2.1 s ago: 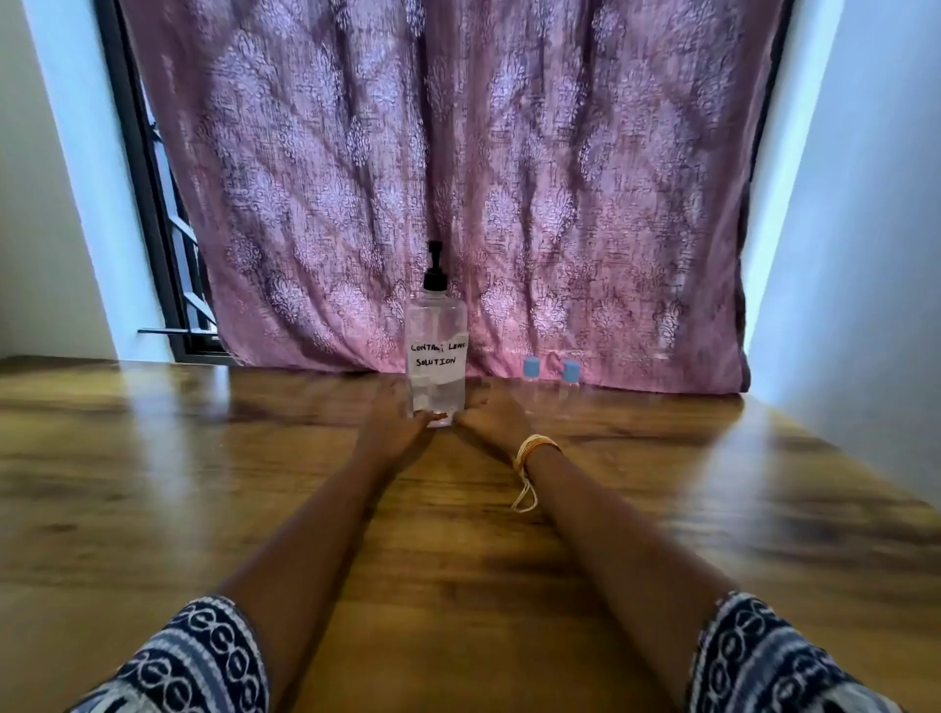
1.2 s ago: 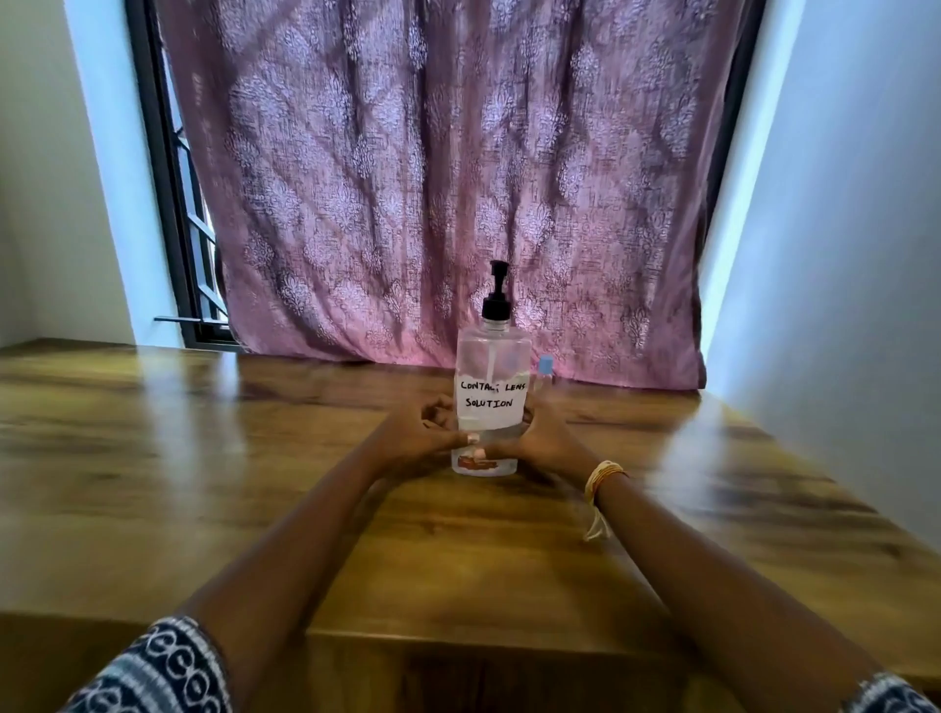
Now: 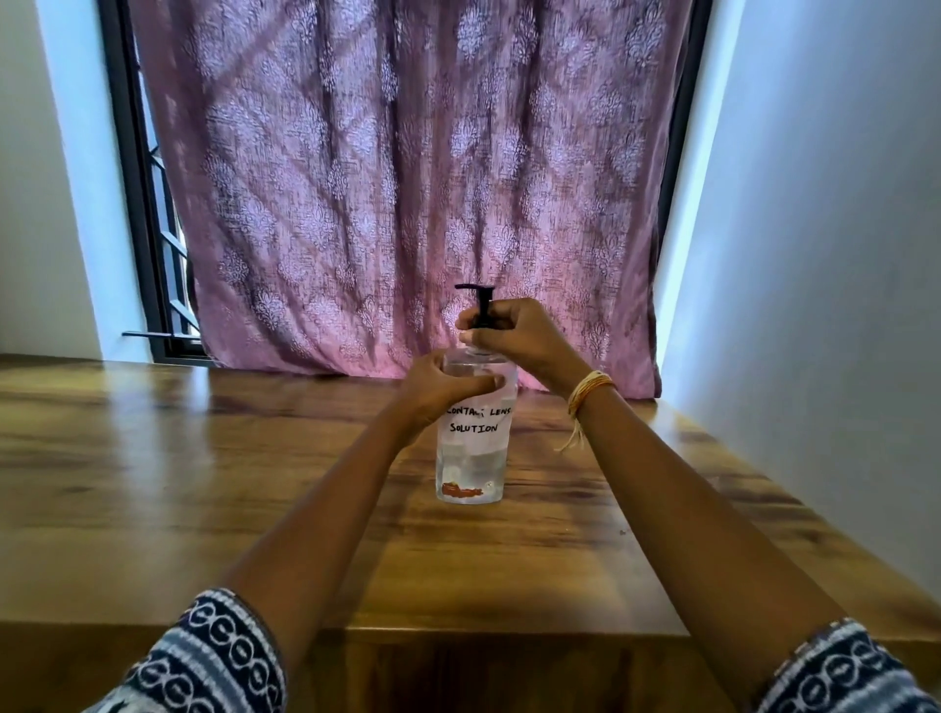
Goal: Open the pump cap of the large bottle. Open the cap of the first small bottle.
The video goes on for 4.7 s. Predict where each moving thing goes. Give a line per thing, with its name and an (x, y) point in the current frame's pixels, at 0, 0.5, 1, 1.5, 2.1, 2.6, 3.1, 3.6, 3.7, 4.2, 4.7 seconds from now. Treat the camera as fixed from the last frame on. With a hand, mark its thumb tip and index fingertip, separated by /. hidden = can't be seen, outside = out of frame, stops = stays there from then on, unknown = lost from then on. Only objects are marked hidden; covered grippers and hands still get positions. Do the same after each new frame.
black pump cap with tube: (484, 312) (484, 313) (480, 316) (480, 313) (481, 311) (485, 297) (624, 187) (671, 283) (660, 331) (624, 471) (631, 476)
left hand: (498, 383)/(487, 366) (497, 379)/(490, 361) (494, 381)/(485, 365) (488, 369)/(475, 338) (484, 363)/(473, 338) (483, 367)/(469, 355) (488, 360)/(474, 355) (484, 362)/(474, 347) (481, 367)/(466, 341) (473, 498)/(443, 433) (484, 493)/(469, 447)
right hand: (461, 339)/(465, 325) (456, 337)/(462, 314) (452, 331)/(467, 313) (455, 331)/(476, 306) (470, 332)/(482, 302) (468, 315)/(482, 294) (593, 195)/(597, 190) (649, 283)/(666, 277) (635, 329)/(659, 317) (631, 492)/(609, 477) (536, 466)/(541, 419)

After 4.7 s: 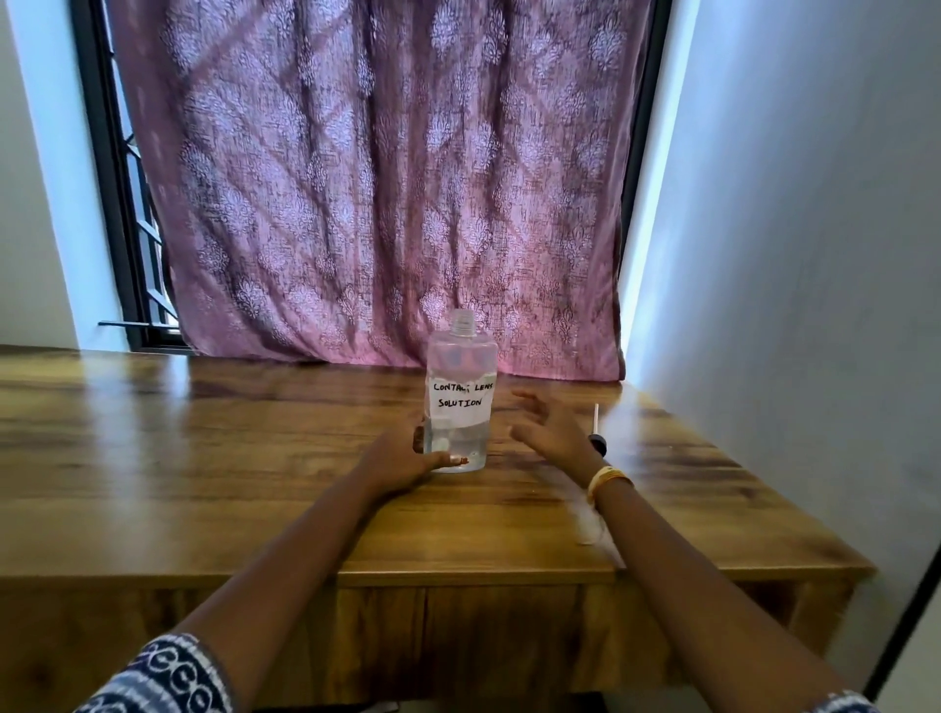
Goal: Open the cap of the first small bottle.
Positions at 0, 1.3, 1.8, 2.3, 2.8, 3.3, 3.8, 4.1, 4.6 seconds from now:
large clear labeled solution bottle: (460, 398) (554, 387) stops
small clear bottle: hidden (453, 375) (453, 375) (429, 380) (435, 418) (445, 425) stops
small light blue cap: hidden (454, 355) (454, 355) (430, 360) (435, 388) (446, 389) stops
left hand: (460, 461)/(446, 421) (458, 429)/(456, 411) (421, 413)/(415, 397) (418, 401)/(415, 389) (445, 421)/(438, 413) (456, 423)/(457, 415) (451, 428)/(456, 423) stops
right hand: (507, 437)/(512, 396) (476, 420)/(477, 399) (444, 393)/(456, 384) (425, 381)/(431, 385) (437, 430)/(448, 425) (431, 396)/(455, 395) (433, 398)/(458, 394) (443, 401)/(443, 397) (441, 402)/(442, 382)

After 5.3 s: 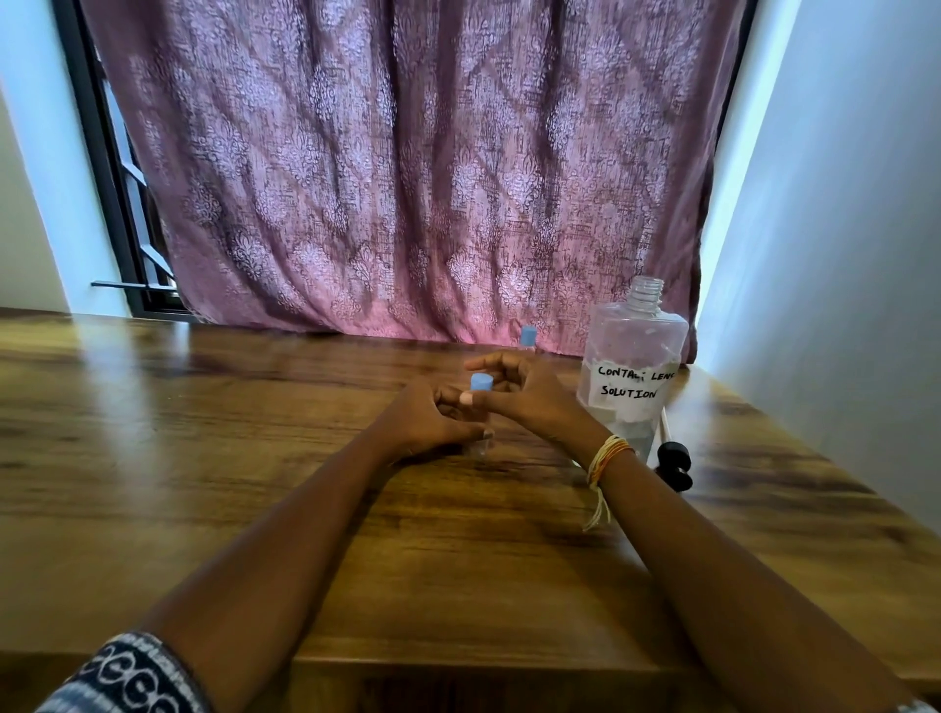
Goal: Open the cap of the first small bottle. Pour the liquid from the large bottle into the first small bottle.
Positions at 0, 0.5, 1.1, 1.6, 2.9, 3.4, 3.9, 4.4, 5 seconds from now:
large clear labeled solution bottle: (629, 384) (629, 384) (629, 384) (629, 384) (580, 381) (585, 376) (586, 369) stops
small light blue cap: (481, 384) (505, 380) (494, 408) hidden hidden hidden hidden hidden hidden
left hand: (489, 433)/(486, 420) (479, 428)/(475, 416) (476, 432)/(473, 418) (503, 443)/(498, 420) (507, 414)/(505, 404) (496, 411)/(499, 402) stops
right hand: (467, 399)/(468, 369) (497, 389)/(509, 363) (496, 416)/(489, 378) (586, 395)/(583, 393) (534, 406)/(544, 343) (534, 401)/(537, 344) (531, 394)/(535, 343) stops

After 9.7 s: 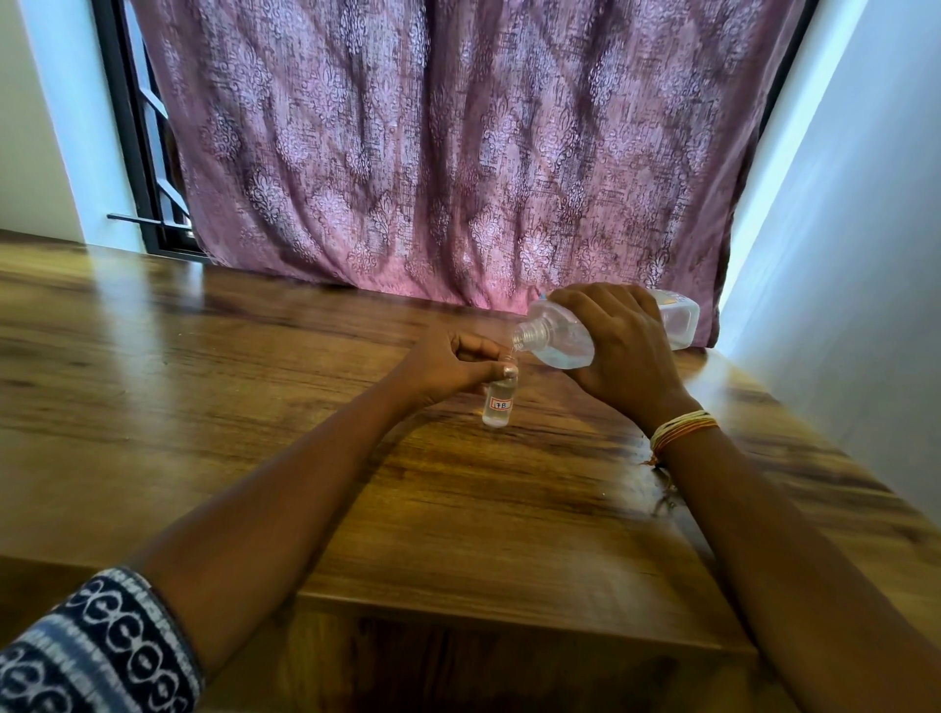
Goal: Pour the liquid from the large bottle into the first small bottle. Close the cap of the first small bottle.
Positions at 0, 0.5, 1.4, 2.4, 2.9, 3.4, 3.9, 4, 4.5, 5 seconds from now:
small clear bottle: (501, 394) (501, 394) (500, 396) (500, 395) (484, 385) (476, 380) (477, 379) (477, 381) (487, 385) (490, 389)
small light blue cap: hidden hidden hidden hidden (505, 373) (505, 373) (527, 368) (526, 367) (509, 335) (498, 347)
left hand: (507, 371)/(510, 360) (508, 373)/(511, 359) (509, 374)/(512, 361) (510, 386)/(515, 366) (486, 392)/(484, 366) (479, 388)/(475, 361) (489, 375)/(488, 359) (491, 373)/(493, 360) (496, 378)/(500, 366) (499, 386)/(497, 374)
right hand: (547, 350)/(557, 301) (544, 352)/(556, 301) (550, 346)/(581, 286) (598, 392)/(595, 337) (608, 402)/(616, 388) (539, 376)/(540, 377) (524, 371)/(509, 367) (523, 356)/(514, 356) (503, 341)/(520, 335) (504, 352)/(487, 324)

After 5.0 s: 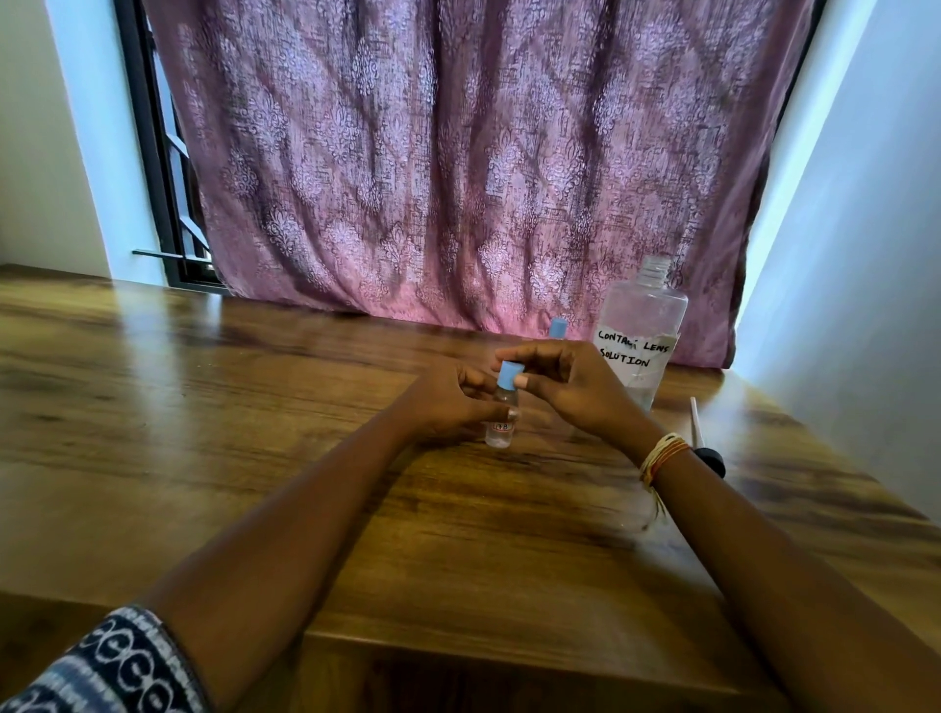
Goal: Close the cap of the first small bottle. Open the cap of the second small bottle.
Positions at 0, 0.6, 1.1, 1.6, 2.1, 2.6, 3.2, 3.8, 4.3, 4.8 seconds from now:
small clear bottle: (503, 416) (505, 419) (506, 422) (506, 423) (506, 424) (506, 424) (503, 419) (472, 396) (452, 369) (451, 366)
small light blue cap: (510, 375) (512, 377) (515, 376) (517, 378) (513, 379) (515, 380) (510, 378) (477, 359) (456, 334) (455, 333)
left hand: (512, 414)/(510, 401) (515, 417)/(510, 400) (515, 418)/(514, 403) (517, 421)/(517, 409) (516, 421)/(516, 405) (517, 422)/(515, 401) (509, 419)/(511, 403) (487, 390)/(479, 368) (432, 380)/(440, 370) (429, 380)/(446, 375)
right hand: (516, 379)/(499, 351) (525, 389)/(506, 348) (503, 385)/(509, 351) (492, 388)/(508, 351) (500, 396)/(499, 360) (501, 396)/(497, 367) (496, 391)/(495, 359) (466, 415)/(476, 369) (468, 380)/(475, 366) (536, 342)/(565, 345)

